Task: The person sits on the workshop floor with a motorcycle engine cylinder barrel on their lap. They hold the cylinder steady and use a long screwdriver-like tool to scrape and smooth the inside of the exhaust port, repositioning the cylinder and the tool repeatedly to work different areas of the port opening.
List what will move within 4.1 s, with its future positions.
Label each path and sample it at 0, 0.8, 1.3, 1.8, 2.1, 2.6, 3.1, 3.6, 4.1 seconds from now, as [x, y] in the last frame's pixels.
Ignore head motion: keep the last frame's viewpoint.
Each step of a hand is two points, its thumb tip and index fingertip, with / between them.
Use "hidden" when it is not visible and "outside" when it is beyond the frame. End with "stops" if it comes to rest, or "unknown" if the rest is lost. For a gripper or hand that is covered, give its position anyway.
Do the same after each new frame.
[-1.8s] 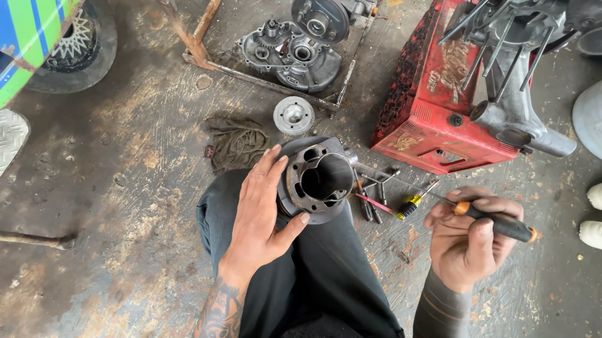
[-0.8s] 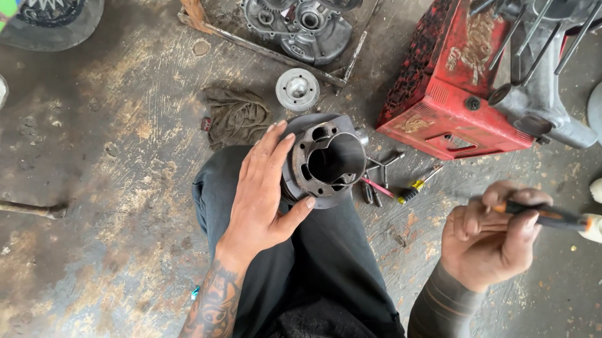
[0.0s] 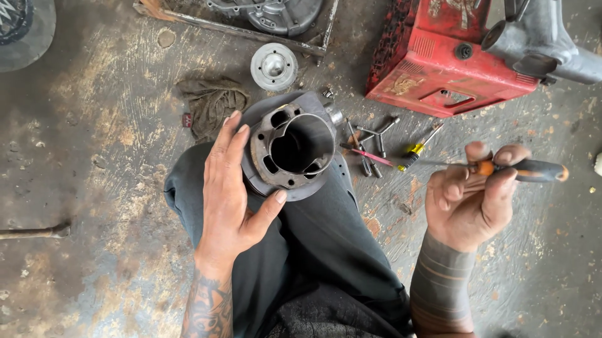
gray finned engine cylinder barrel: [290, 146] [295, 143] [296, 145] [296, 145] [295, 150] [294, 153] [296, 157] [293, 160] [290, 161]
long tool with black and orange handle: [480, 168] [485, 173] [478, 161] [477, 156] [462, 161] [486, 159] [500, 142] [486, 155] [478, 146]
left hand: [286, 191]/[247, 129] [285, 190]/[252, 128] [288, 190]/[253, 129] [288, 191]/[252, 129] [289, 192]/[253, 132] [290, 199]/[252, 137] [289, 206]/[263, 148] [289, 207]/[265, 152] [288, 214]/[269, 162]
right hand: [510, 174]/[508, 162] [513, 179]/[507, 168] [500, 170]/[500, 160] [506, 162]/[499, 147] [491, 166]/[492, 154] [517, 163]/[505, 145] [529, 149]/[519, 134] [519, 158]/[509, 141] [513, 146]/[498, 136]

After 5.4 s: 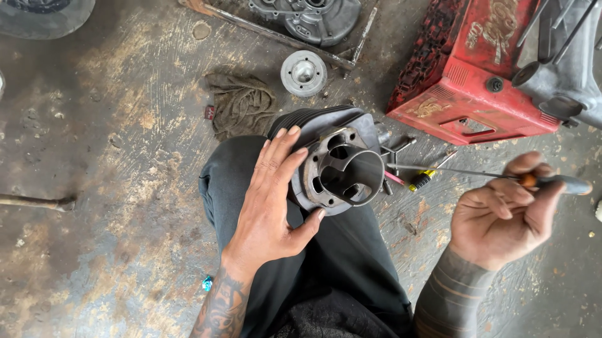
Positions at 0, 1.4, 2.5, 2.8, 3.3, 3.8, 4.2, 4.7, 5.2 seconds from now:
long tool with black and orange handle: [523, 179] [319, 225] [323, 234] [429, 279] [571, 198] [533, 181] [480, 156] [458, 142] [391, 115]
right hand: [558, 189]/[546, 171] [314, 224]/[307, 205] [318, 244]/[306, 229] [402, 281]/[420, 266] [588, 206]/[599, 185] [556, 189]/[559, 169] [495, 165]/[504, 152] [472, 142]/[465, 143] [401, 110]/[413, 92]

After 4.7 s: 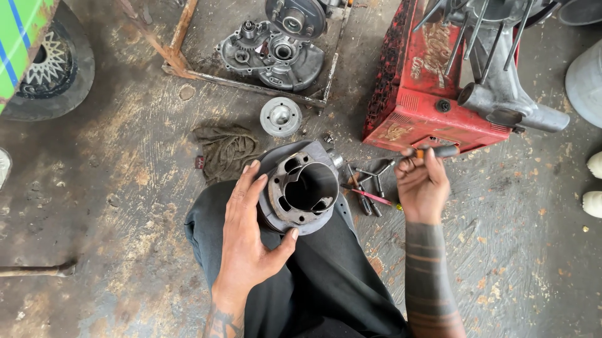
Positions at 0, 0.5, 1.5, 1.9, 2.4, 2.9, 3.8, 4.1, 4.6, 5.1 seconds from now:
gray finned engine cylinder barrel: [298, 187] [302, 184] [301, 187] [303, 189] [300, 190] [298, 188] [299, 186] [302, 189] [300, 194] [312, 200]
long tool with black and orange handle: [418, 154] [359, 138] [372, 136] [366, 142] [375, 150] [370, 151] [372, 147] [377, 153] [377, 154] [370, 144]
left hand: [295, 231]/[266, 178] [299, 227]/[270, 175] [299, 230]/[270, 178] [301, 232]/[273, 178] [300, 231]/[271, 178] [299, 230]/[269, 178] [296, 239]/[280, 199] [297, 242]/[281, 203] [298, 245]/[279, 204] [306, 251]/[298, 220]
right hand: [430, 152]/[423, 154] [365, 132]/[375, 116] [382, 132]/[401, 112] [374, 138]/[398, 112] [385, 146]/[405, 132] [381, 146]/[387, 139] [379, 138]/[394, 113] [384, 147]/[405, 125] [383, 145]/[403, 122] [374, 136]/[381, 114]

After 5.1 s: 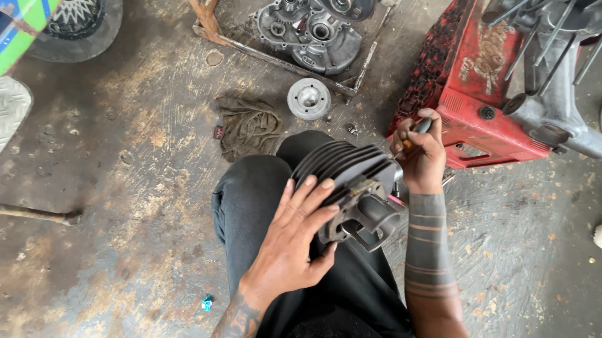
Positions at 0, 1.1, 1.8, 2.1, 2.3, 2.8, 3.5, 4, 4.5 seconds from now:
gray finned engine cylinder barrel: [350, 192] [344, 195] [335, 183] [333, 188] [333, 188] [331, 190] [331, 189] [338, 191] [338, 188]
long tool with black and orange handle: [407, 144] [428, 155] [509, 252] [469, 266] [453, 280] [425, 274] [514, 294] [420, 262] [422, 254]
left hand: [334, 242]/[335, 210] [319, 243]/[323, 212] [316, 233]/[313, 185] [317, 237]/[313, 189] [316, 237]/[312, 191] [314, 242]/[311, 195] [312, 240]/[313, 194] [319, 241]/[324, 204] [317, 240]/[321, 199]
right hand: [414, 136]/[426, 114] [440, 146]/[461, 126] [534, 246]/[570, 238] [492, 267]/[533, 279] [466, 288]/[504, 310] [439, 286]/[478, 304] [554, 317]/[576, 305] [430, 292]/[491, 297] [433, 279]/[492, 281]

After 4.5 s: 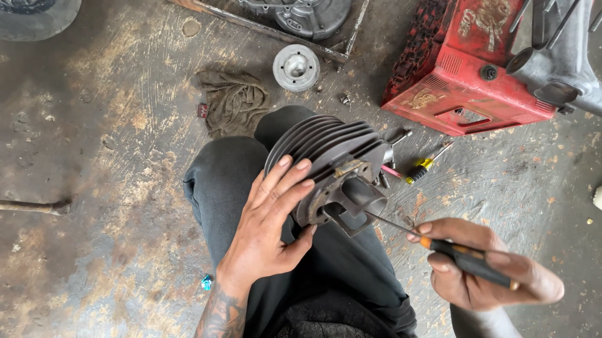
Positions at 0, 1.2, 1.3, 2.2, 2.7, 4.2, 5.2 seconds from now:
gray finned engine cylinder barrel: [329, 172] [329, 171] [330, 170] [331, 172] [331, 171] [328, 174] [339, 161]
long tool with black and orange handle: [423, 241] [335, 279] [339, 272] [339, 266] [339, 266] [482, 218] [433, 106]
left hand: [311, 228]/[311, 185] [306, 224]/[300, 171] [305, 224]/[300, 171] [308, 226]/[300, 172] [310, 226]/[303, 174] [307, 229]/[306, 186] [318, 206]/[301, 145]
right hand: [437, 268]/[503, 270] [322, 312]/[327, 293] [316, 312]/[326, 287] [332, 314]/[341, 308] [331, 312]/[342, 307] [514, 230]/[576, 231] [440, 98]/[482, 51]

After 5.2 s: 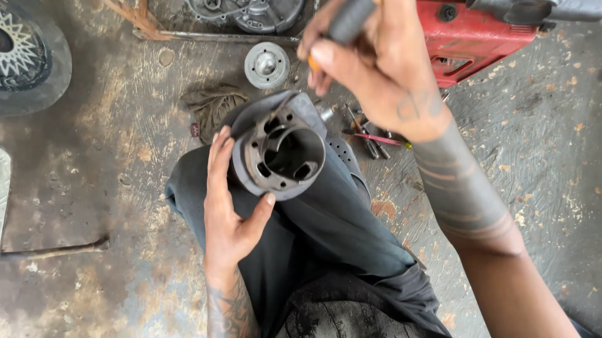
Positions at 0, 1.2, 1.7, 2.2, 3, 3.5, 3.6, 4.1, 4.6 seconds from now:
long tool with black and orange handle: [314, 65] [268, 55] [304, 48] [310, 25] [280, 53] [392, 81] [415, 86] [337, 183] [336, 183]
left hand: [273, 195]/[232, 142] [270, 195]/[228, 140] [269, 196]/[227, 142] [267, 197]/[225, 144] [267, 197]/[225, 143] [268, 196]/[225, 143] [268, 196]/[224, 141] [265, 194]/[220, 141] [263, 194]/[219, 140]
right hand: [317, 55]/outside [249, 69]/outside [307, 22]/[294, 31] outside/[297, 18] [265, 32]/[263, 34] unknown

